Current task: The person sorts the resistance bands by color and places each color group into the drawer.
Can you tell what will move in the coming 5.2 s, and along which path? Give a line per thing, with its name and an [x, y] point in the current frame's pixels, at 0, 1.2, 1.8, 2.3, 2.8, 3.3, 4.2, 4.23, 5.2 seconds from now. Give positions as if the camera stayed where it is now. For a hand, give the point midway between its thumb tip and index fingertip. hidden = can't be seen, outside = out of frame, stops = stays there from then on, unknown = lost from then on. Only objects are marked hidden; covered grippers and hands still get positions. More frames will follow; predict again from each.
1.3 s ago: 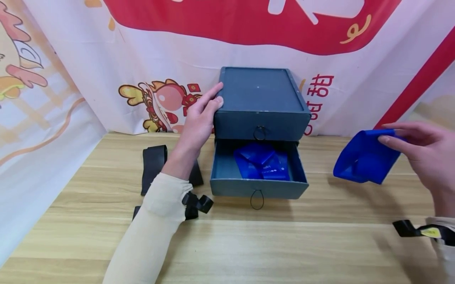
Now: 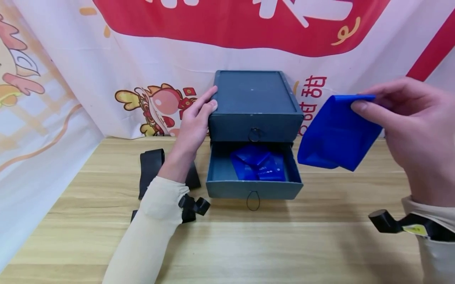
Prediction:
blue resistance band: [339, 134] [250, 157] [238, 165] [235, 170] [241, 169] [241, 169] [241, 169] [241, 169] hidden
dark teal drawer with loop handle: [255, 184] [255, 184] [255, 184] [255, 184] [255, 184] [255, 184] [254, 183] [254, 183] [255, 173]
right hand: [357, 94] [248, 129] [238, 150] [241, 162] [248, 159] [258, 173] [252, 201] [252, 201] [253, 190]

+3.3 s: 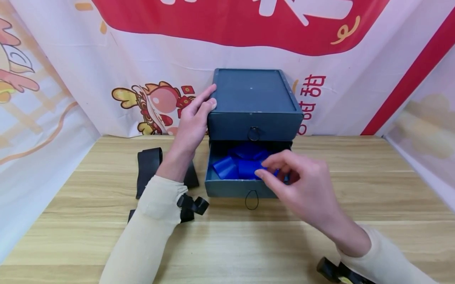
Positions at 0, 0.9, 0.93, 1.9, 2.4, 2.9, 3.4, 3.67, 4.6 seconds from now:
dark teal drawer with loop handle: [252, 184] [253, 183] [253, 183] [254, 173] [252, 161] [251, 151] stops
right hand: [258, 172] [251, 201] [251, 200] [253, 190] [252, 175] [251, 162] [254, 158] [274, 141] [279, 94]

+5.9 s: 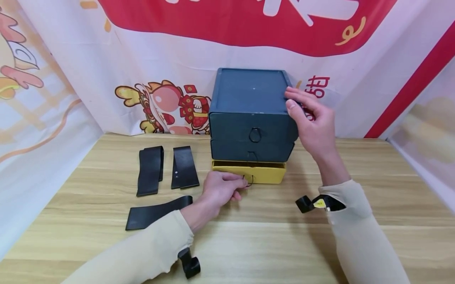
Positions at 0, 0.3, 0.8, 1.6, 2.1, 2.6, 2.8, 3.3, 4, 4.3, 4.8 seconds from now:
yellow drawer with loop handle: [250, 173] [250, 182] [252, 193] stops
black resistance band: [156, 213] [156, 213] [156, 213] [156, 213] [156, 213] [161, 217] [162, 217] [167, 211] [192, 172] [214, 163] [235, 176]
left hand: [243, 180] [244, 193] [245, 213] [222, 222] [187, 197] [187, 200] [188, 202] [183, 192] [188, 142] [204, 140] [226, 156]

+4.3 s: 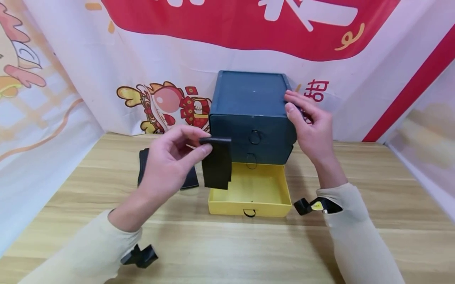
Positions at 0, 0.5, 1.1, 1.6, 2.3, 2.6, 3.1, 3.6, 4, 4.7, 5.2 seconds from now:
black resistance band: [217, 163] [239, 176] [240, 172] [238, 169] [236, 180] [233, 183] stops
black resistance band: [191, 179] [191, 179] [191, 179] [191, 179] [191, 179] [191, 179] [191, 179] [191, 179] [191, 179] [191, 179] [186, 169]
left hand: [205, 141] [226, 157] [220, 149] [214, 146] [221, 164] [224, 172] [218, 169] [217, 169] [211, 161] [184, 145] [178, 145]

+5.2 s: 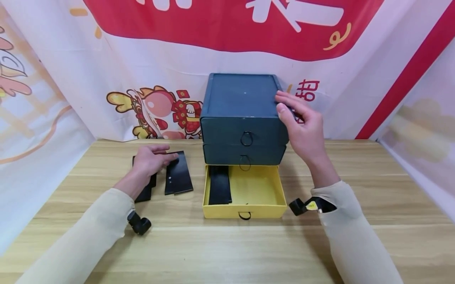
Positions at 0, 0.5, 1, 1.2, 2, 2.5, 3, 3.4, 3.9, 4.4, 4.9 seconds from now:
black resistance band: [178, 174] [178, 172] [178, 164] [178, 157] [213, 163] [237, 179] [247, 187] [245, 187] [242, 188] stops
left hand: [170, 149] [172, 150] [172, 141] [171, 136] [202, 141] [231, 163] [238, 176] [236, 178] stops

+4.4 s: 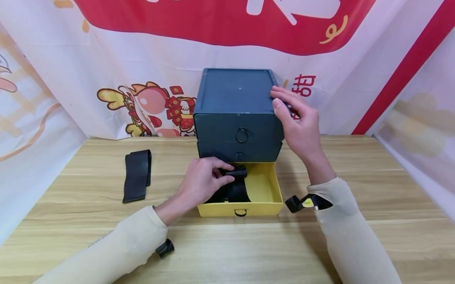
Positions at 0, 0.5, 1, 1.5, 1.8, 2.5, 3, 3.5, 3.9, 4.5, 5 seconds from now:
black resistance band: [136, 176] [136, 176] [136, 176] [136, 176] [136, 176] [136, 176] [135, 177] [136, 174] [144, 159] [169, 161] [202, 171]
left hand: [230, 175] [230, 177] [229, 175] [189, 156] [154, 141] [133, 149] [134, 153] [137, 148] [143, 138] [161, 135] [195, 141]

